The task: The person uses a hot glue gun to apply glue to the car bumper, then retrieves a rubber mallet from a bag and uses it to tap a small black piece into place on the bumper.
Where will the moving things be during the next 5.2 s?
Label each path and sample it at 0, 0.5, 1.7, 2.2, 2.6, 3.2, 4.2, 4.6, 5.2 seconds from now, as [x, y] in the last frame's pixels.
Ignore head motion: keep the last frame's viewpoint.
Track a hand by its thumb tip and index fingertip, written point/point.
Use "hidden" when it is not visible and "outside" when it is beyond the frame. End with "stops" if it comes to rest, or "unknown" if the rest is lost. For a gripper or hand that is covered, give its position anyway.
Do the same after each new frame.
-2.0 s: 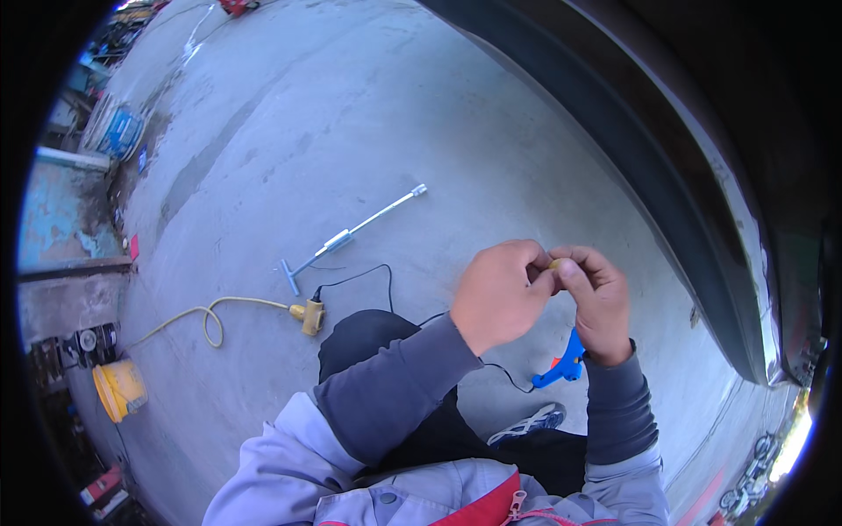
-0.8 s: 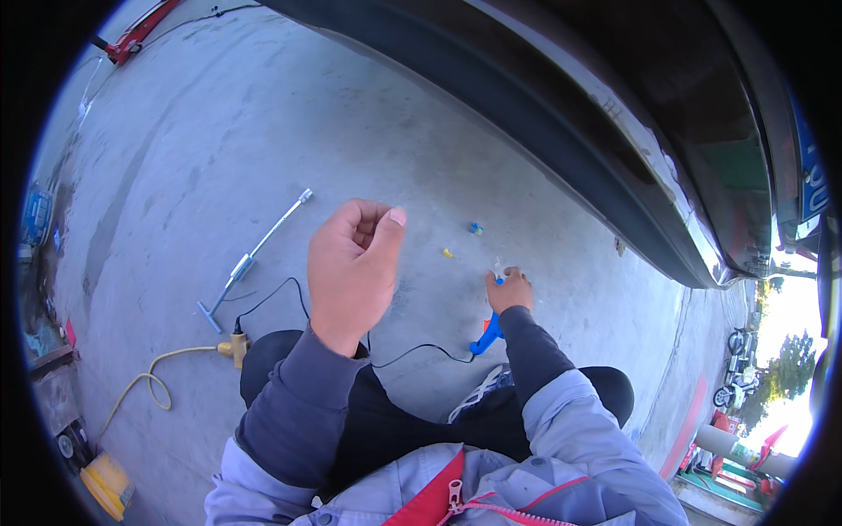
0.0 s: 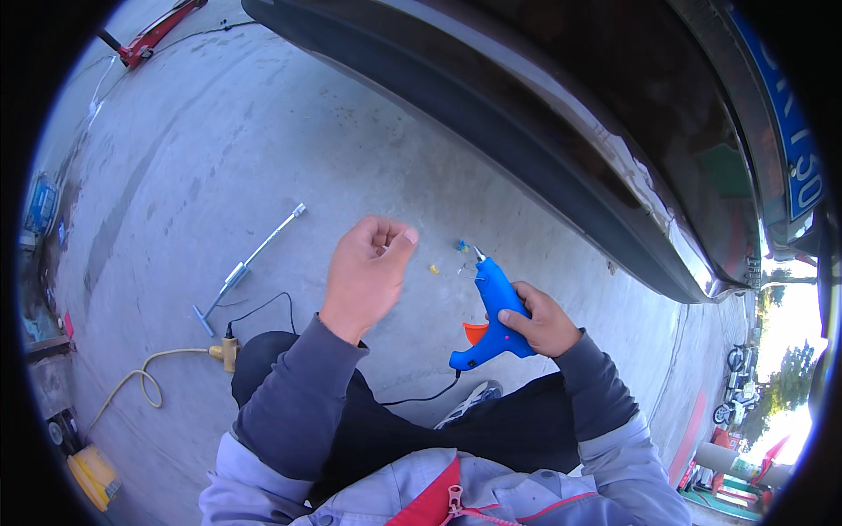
blue hot glue gun: [501, 320] [508, 332] [509, 301] [531, 293] [523, 294] [498, 335] [488, 326] stops
left hand: [412, 231]/[408, 238] [439, 269]/[434, 267] [452, 342]/[454, 294] [468, 338]/[462, 315] [460, 335]/[456, 308] [435, 303]/[424, 276] [435, 305]/[422, 274] [432, 295]/[417, 266] [450, 342]/[432, 311]
right hand: [500, 314]/[499, 297] [505, 336]/[500, 315] [512, 293]/[498, 292] [533, 278]/[511, 277] [523, 281]/[508, 280] [499, 322]/[499, 324] [486, 306]/[496, 319] [507, 305]/[520, 298] [503, 302]/[512, 292]

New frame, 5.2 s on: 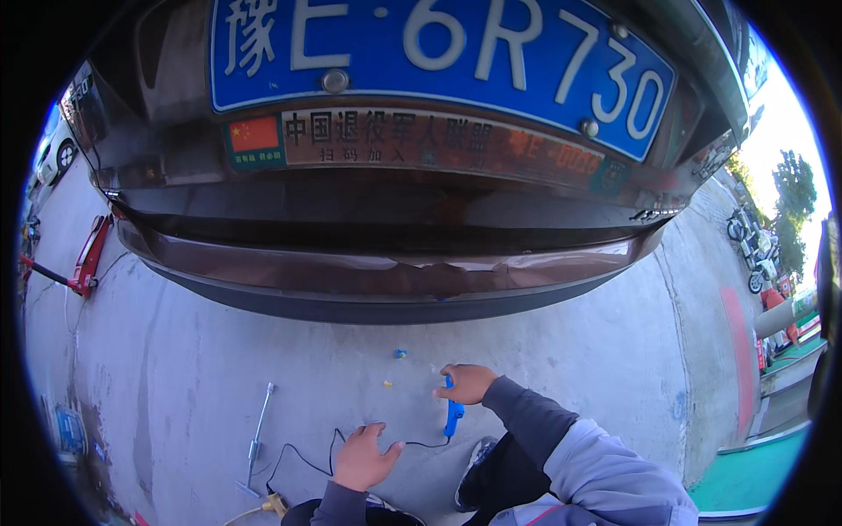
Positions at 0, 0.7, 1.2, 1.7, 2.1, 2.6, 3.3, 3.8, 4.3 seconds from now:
left hand: [399, 446]/[381, 428] outside unknown
right hand: [436, 392]/[448, 374] outside outside unknown

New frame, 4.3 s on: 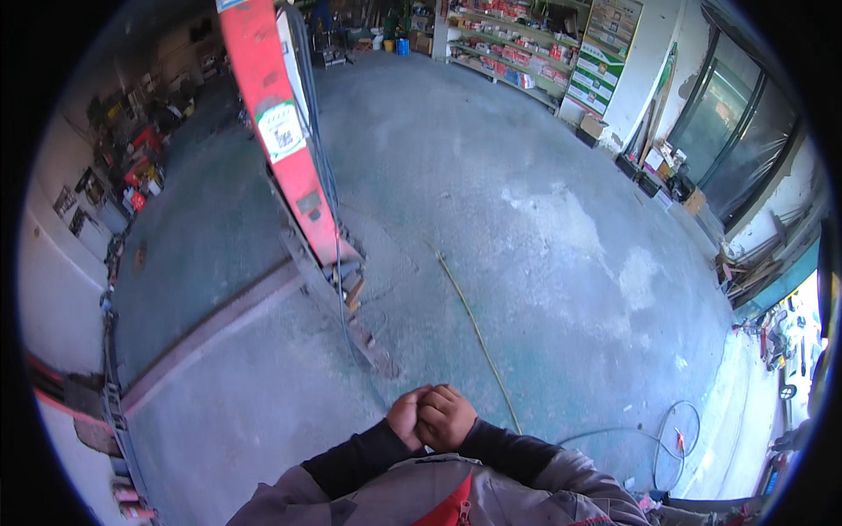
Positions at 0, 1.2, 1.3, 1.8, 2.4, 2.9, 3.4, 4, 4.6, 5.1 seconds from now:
left hand: [426, 386]/[437, 391] [392, 91]/[396, 95] [380, 88]/[383, 94] [365, 70]/[371, 75] [381, 57]/[384, 61] [371, 47]/[374, 48] [342, 45]/[344, 44] [324, 41]/[326, 40] [302, 47]/[304, 47] [302, 63]/[304, 62]
right hand: [420, 425]/[423, 417] [386, 95]/[388, 93] [380, 87]/[382, 86] [367, 68]/[367, 70] [370, 44]/[373, 47] [359, 42]/[361, 43] [342, 39]/[342, 39] [326, 36]/[327, 35] [307, 48]/[308, 49] [293, 74]/[293, 75]

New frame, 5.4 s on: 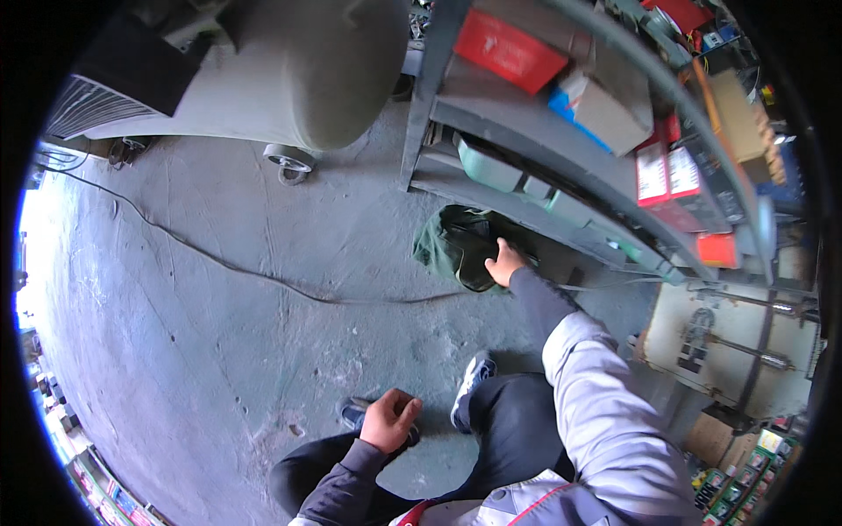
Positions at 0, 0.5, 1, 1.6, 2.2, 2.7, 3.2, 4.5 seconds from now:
green canvas tool bag: [467, 246] [480, 254] [472, 259] [468, 262] stops
black rubber mallet: hidden hidden hidden hidden hidden hidden [497, 266] [463, 289]
left hand: [420, 403]/[411, 407] [456, 311]/[470, 283] [451, 299]/[458, 282] [426, 294]/[425, 272] [422, 293]/[421, 282] [415, 290]/[418, 277] [420, 296]/[419, 284] [435, 322]/[431, 315]
right hand: [487, 261]/[500, 243] [474, 310]/[480, 305] [474, 294]/[480, 291] [486, 295]/[501, 258] [488, 281]/[491, 269] [476, 270]/[477, 263] [496, 269]/[497, 264] [483, 280]/[483, 262]

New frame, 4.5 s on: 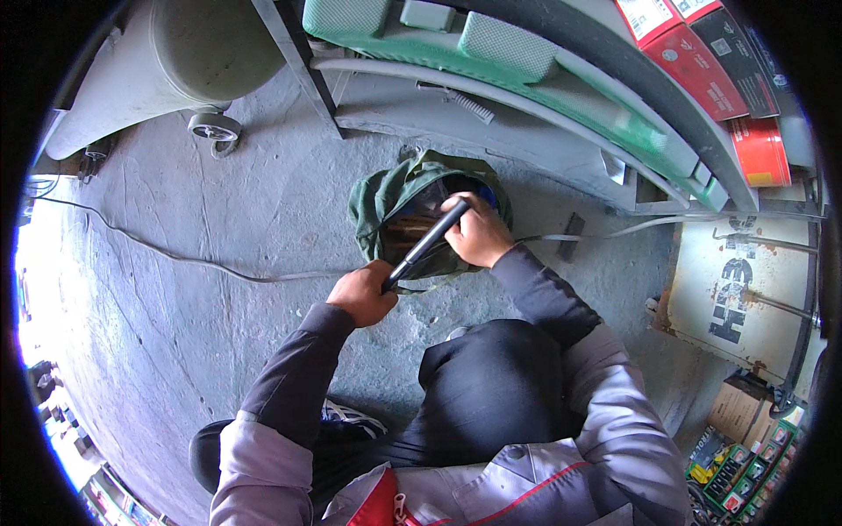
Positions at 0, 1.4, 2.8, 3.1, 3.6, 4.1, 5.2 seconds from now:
black rubber mallet: [424, 246] [403, 204] [353, 206] [357, 203] [346, 201] [354, 211] [345, 222]
clear plastic bag of blue parts: [471, 192] [471, 192] [471, 192] [471, 192] [471, 192] [431, 224] [430, 229]
left hand: [390, 293]/[386, 284] [391, 247]/[384, 234] [368, 250]/[367, 215] [372, 245]/[370, 210] [364, 244]/[364, 213] [370, 255]/[371, 223] [362, 266]/[365, 239]
right hand: [450, 232]/[447, 209] [435, 271]/[428, 260] [480, 229]/[495, 201] [471, 229]/[483, 190] [468, 240]/[475, 209] [484, 259]/[479, 254] [442, 255]/[466, 226]

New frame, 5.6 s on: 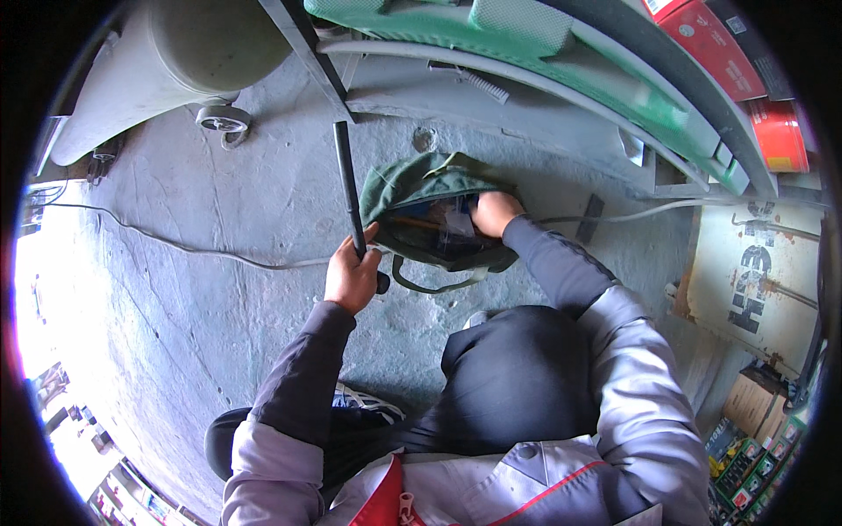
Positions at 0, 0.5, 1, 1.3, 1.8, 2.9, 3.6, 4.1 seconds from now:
green canvas tool bag: [438, 210] [443, 212] [454, 197] [455, 199] [454, 209] [446, 199] stops
black rubber mallet: [353, 210] [364, 203] [375, 211] [374, 216] [371, 214] [342, 208] [334, 205] [332, 197]
clear plastic bag of blue parts: [451, 218] [444, 203] [478, 194] [472, 196] [443, 199] [489, 172] stops
left hand: [373, 251]/[374, 227] [383, 248]/[384, 224] [387, 253]/[390, 231] [387, 258]/[394, 241] [384, 258]/[394, 240] [370, 253]/[368, 219] [362, 247]/[359, 214] [360, 239]/[356, 208]
right hand: [468, 207]/[480, 206] [470, 258]/[467, 224] [512, 189]/[518, 188] [508, 215]/[517, 195] [473, 235]/[476, 222] [440, 218]/[446, 210] [387, 221]/[384, 209] [410, 196]/[411, 192]

